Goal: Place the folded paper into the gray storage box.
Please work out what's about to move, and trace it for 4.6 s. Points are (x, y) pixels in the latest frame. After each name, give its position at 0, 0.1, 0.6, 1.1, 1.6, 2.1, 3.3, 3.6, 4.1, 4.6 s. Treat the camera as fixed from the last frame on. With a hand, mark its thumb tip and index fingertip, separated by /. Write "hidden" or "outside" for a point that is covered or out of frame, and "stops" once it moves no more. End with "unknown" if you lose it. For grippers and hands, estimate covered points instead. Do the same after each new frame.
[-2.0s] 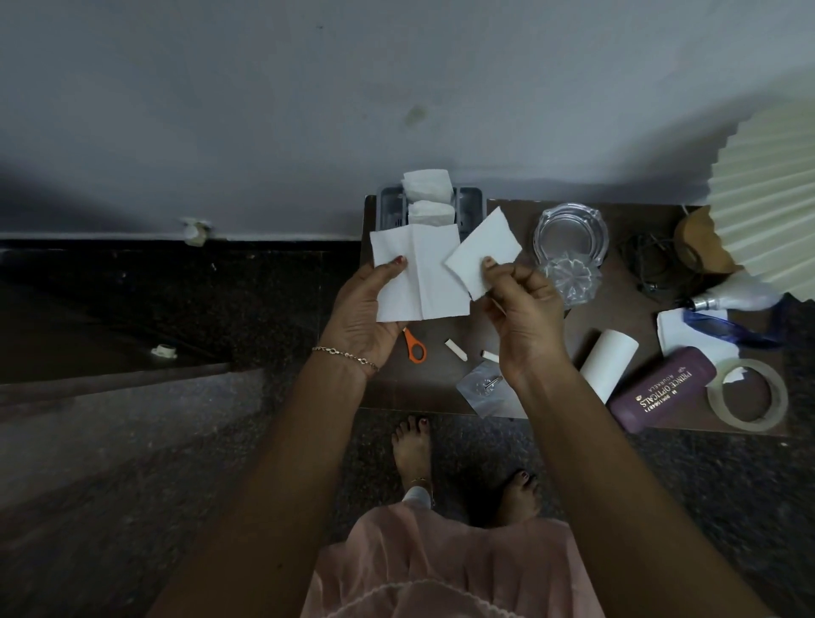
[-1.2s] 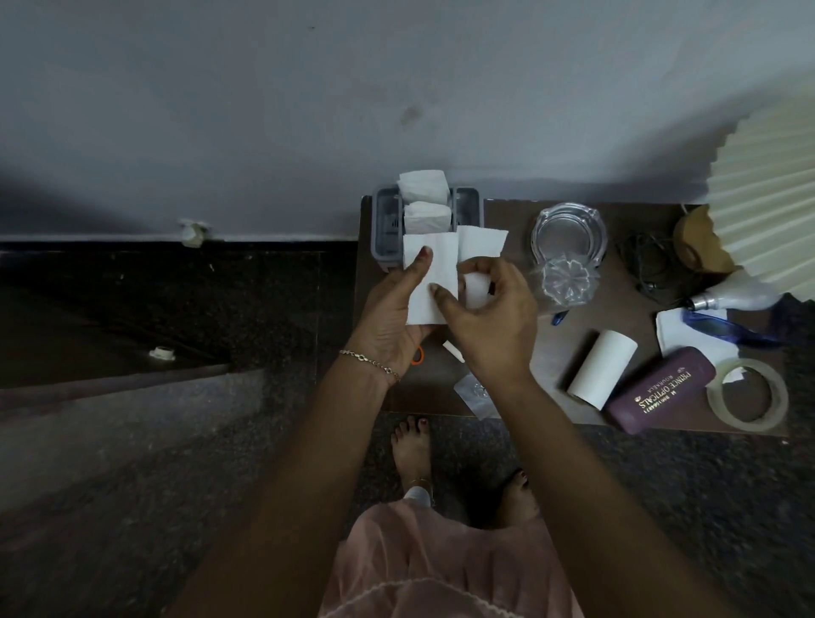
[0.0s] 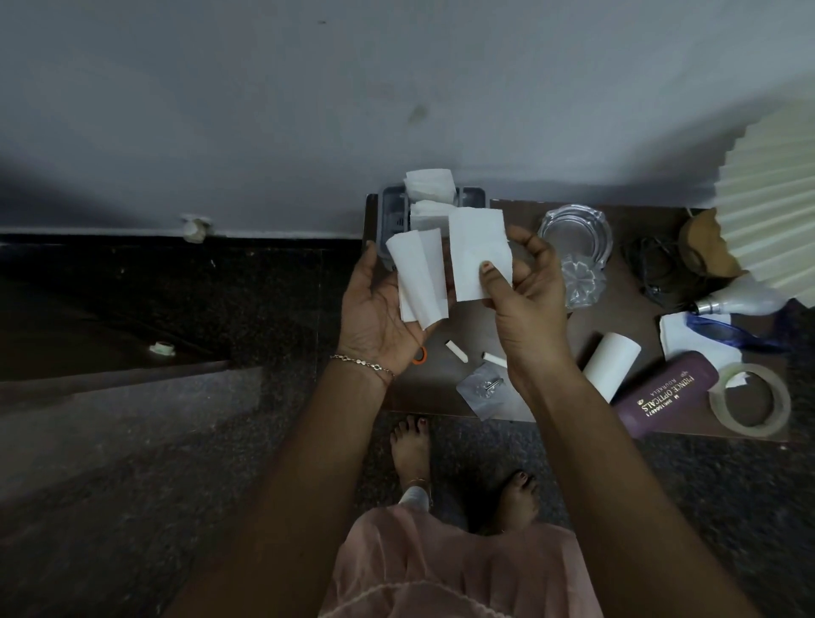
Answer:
folded white paper: (420, 276) (420, 279) (437, 279) (422, 271) (454, 264) (435, 272) (434, 225) (434, 226) (437, 249) (450, 253)
folded white paper: (480, 252) (489, 252) (477, 271) (479, 265) (475, 273) (443, 276) (437, 222) (438, 224) (441, 248) (453, 253)
left hand: (385, 247)/(427, 243) (398, 251)/(437, 248) (437, 281)/(440, 265) (427, 265)/(429, 251) (455, 264)/(456, 257) (425, 250)/(444, 264) (419, 232)/(418, 230) (417, 233)/(416, 233) (413, 245)/(416, 239) (442, 250)/(437, 242)
right hand: (486, 269)/(508, 236) (494, 271)/(518, 237) (464, 292)/(498, 258) (485, 290)/(484, 257) (471, 271)/(477, 263) (464, 284)/(476, 246) (455, 237)/(458, 228) (449, 243)/(451, 225) (453, 254)/(451, 237) (468, 272)/(471, 245)

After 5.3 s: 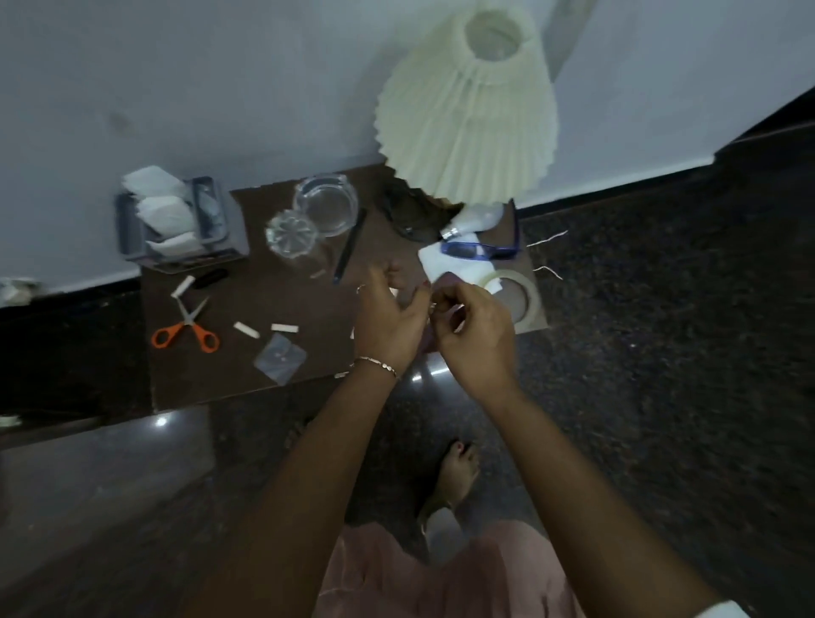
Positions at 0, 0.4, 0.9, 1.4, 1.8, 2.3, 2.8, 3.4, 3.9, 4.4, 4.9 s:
white paper sheet: (453, 264) (453, 264) (453, 264) (453, 264) (438, 262) (425, 277) (409, 274) (356, 314) (255, 329) (194, 312) (173, 250)
purple glasses case: (442, 291) (445, 295) (408, 288) (396, 284) stops
roll of clear tape: (508, 299) (508, 299) (502, 293) (504, 296) (487, 297) (474, 310) (465, 296) (473, 302) stops
left hand: (430, 282)/(407, 268) (457, 331)/(434, 282) (425, 310)/(394, 270) (421, 299)/(395, 268) (448, 258)/(444, 290) (414, 270)/(414, 270) (388, 279)/(390, 286) (329, 318)/(324, 309) (165, 311)/(218, 313) (129, 306)/(119, 293) (114, 270)/(113, 256)
right hand: (439, 314)/(437, 305) (498, 325)/(498, 310) (460, 317)/(459, 296) (463, 311)/(462, 305) (453, 295)/(451, 290) (455, 326)/(461, 299) (449, 285)/(438, 279) (370, 325)/(369, 309) (288, 333)/(256, 336) (161, 263)/(152, 290) (136, 258)/(131, 248)

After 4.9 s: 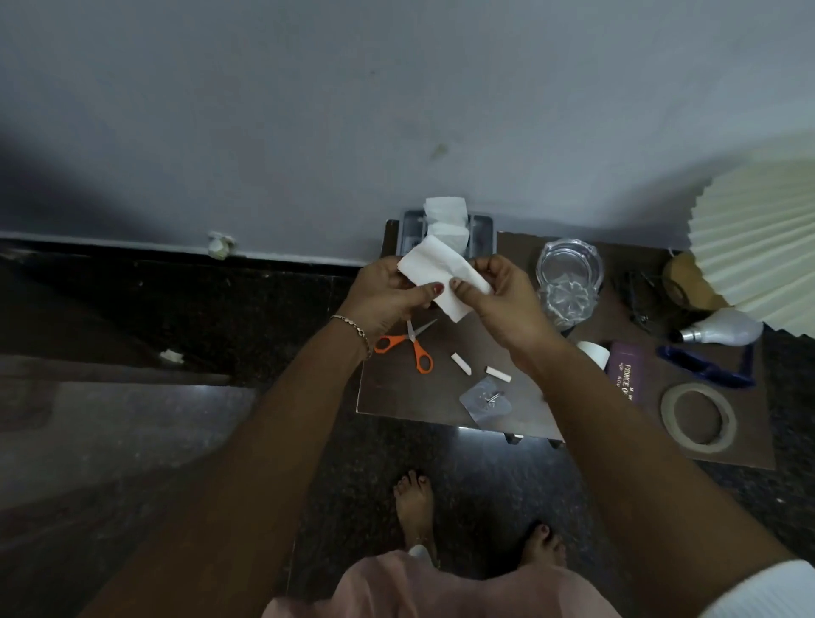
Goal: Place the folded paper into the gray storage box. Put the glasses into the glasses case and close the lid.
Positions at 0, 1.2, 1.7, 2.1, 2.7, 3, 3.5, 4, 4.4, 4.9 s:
white paper sheet: (444, 275) (444, 235) (446, 246) (453, 252) (449, 261) (443, 261) (449, 260) stops
left hand: (436, 289)/(426, 273) (437, 232)/(439, 220) (431, 243)/(426, 231) (436, 251)/(433, 238) (432, 287)/(420, 255) (435, 286)/(431, 254) (417, 280)/(411, 253) (411, 293)/(402, 250) (433, 344)/(412, 307) (500, 430)/(480, 401)
right hand: (453, 283)/(461, 275) (465, 243)/(464, 237) (463, 258)/(465, 250) (473, 260)/(474, 255) (465, 271)/(462, 254) (463, 259)/(459, 250) (477, 265)/(466, 247) (473, 308)/(474, 263) (484, 383)/(482, 343) (581, 466)/(574, 429)

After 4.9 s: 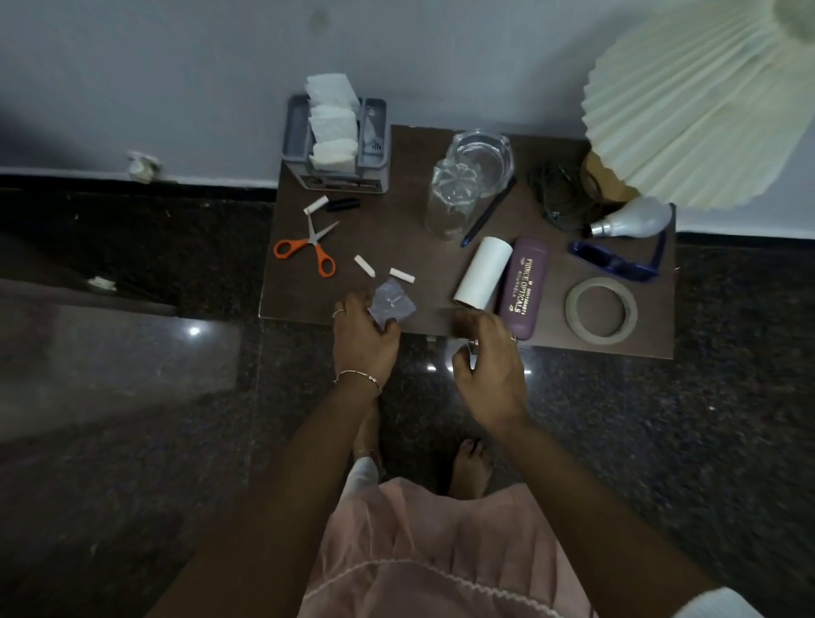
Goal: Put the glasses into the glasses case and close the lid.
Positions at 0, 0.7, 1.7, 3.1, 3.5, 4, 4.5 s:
purple glasses case: (523, 288) (523, 288) (529, 267) (543, 278) (556, 273) (541, 278) (535, 287)
left hand: (391, 324)/(374, 297) (548, 344)/(540, 318) (552, 325)/(549, 293) (580, 318)/(555, 281) (560, 275)/(555, 276) (560, 242)/(563, 262) (573, 258)/(559, 273)
right hand: (464, 352)/(459, 317) (580, 364)/(585, 331) (597, 340)/(596, 313) (568, 283)/(570, 271) (598, 274)/(596, 263) (576, 276)/(569, 263) (564, 292)/(579, 298)

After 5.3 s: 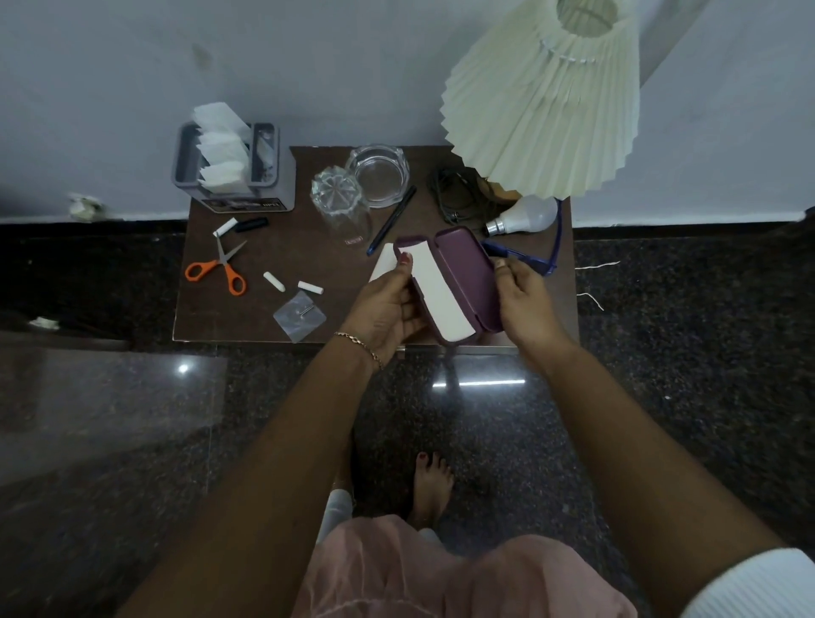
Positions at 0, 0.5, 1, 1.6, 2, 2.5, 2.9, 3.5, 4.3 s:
blue sunglasses: (518, 257) (518, 257) (518, 257) (522, 258) (526, 265) (576, 265) (589, 280) (479, 294) (455, 288)
left hand: (413, 256)/(431, 266) (417, 324)/(412, 309) (418, 320)/(409, 296) (495, 275)/(492, 249) (501, 277)/(495, 248) (529, 276)/(523, 247) (573, 291)/(548, 281) (458, 309)/(464, 283) (419, 274)/(414, 266)
right hand: (500, 261)/(478, 262) (476, 287)/(474, 271) (475, 294)/(477, 273) (557, 280)/(557, 248) (546, 280)/(553, 276) (586, 290)/(593, 298) (589, 317)/(602, 324) (475, 308)/(511, 280) (465, 291)/(468, 304)

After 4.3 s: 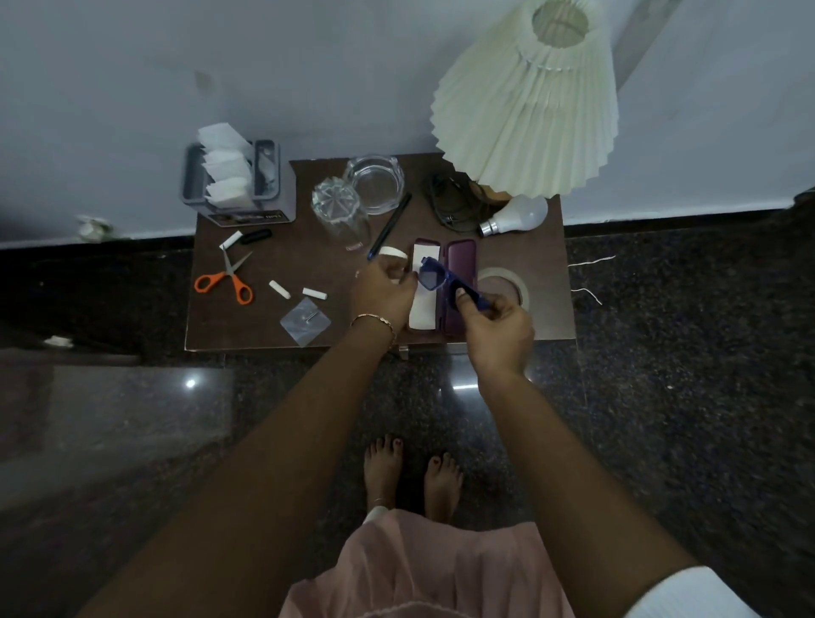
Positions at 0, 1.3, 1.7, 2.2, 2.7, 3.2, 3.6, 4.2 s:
purple glasses case: (443, 289) (450, 272) (451, 271) (450, 276) (457, 276) (451, 266) (458, 271) (446, 287)
blue sunglasses: (452, 285) (432, 267) (433, 267) (440, 276) (440, 276) hidden hidden hidden
left hand: (418, 274)/(413, 268) (422, 318)/(422, 291) (431, 313)/(419, 284) (432, 319)/(416, 260) (446, 318)/(433, 297) (455, 271)/(463, 285) (456, 276)/(464, 286) (437, 303)/(447, 307)
right hand: (462, 289)/(466, 301) (442, 302)/(452, 302) (447, 312)/(449, 311) (463, 300)/(491, 280) (476, 298)/(482, 289) (441, 303)/(458, 275) (440, 317)/(472, 284) (427, 325)/(454, 298)

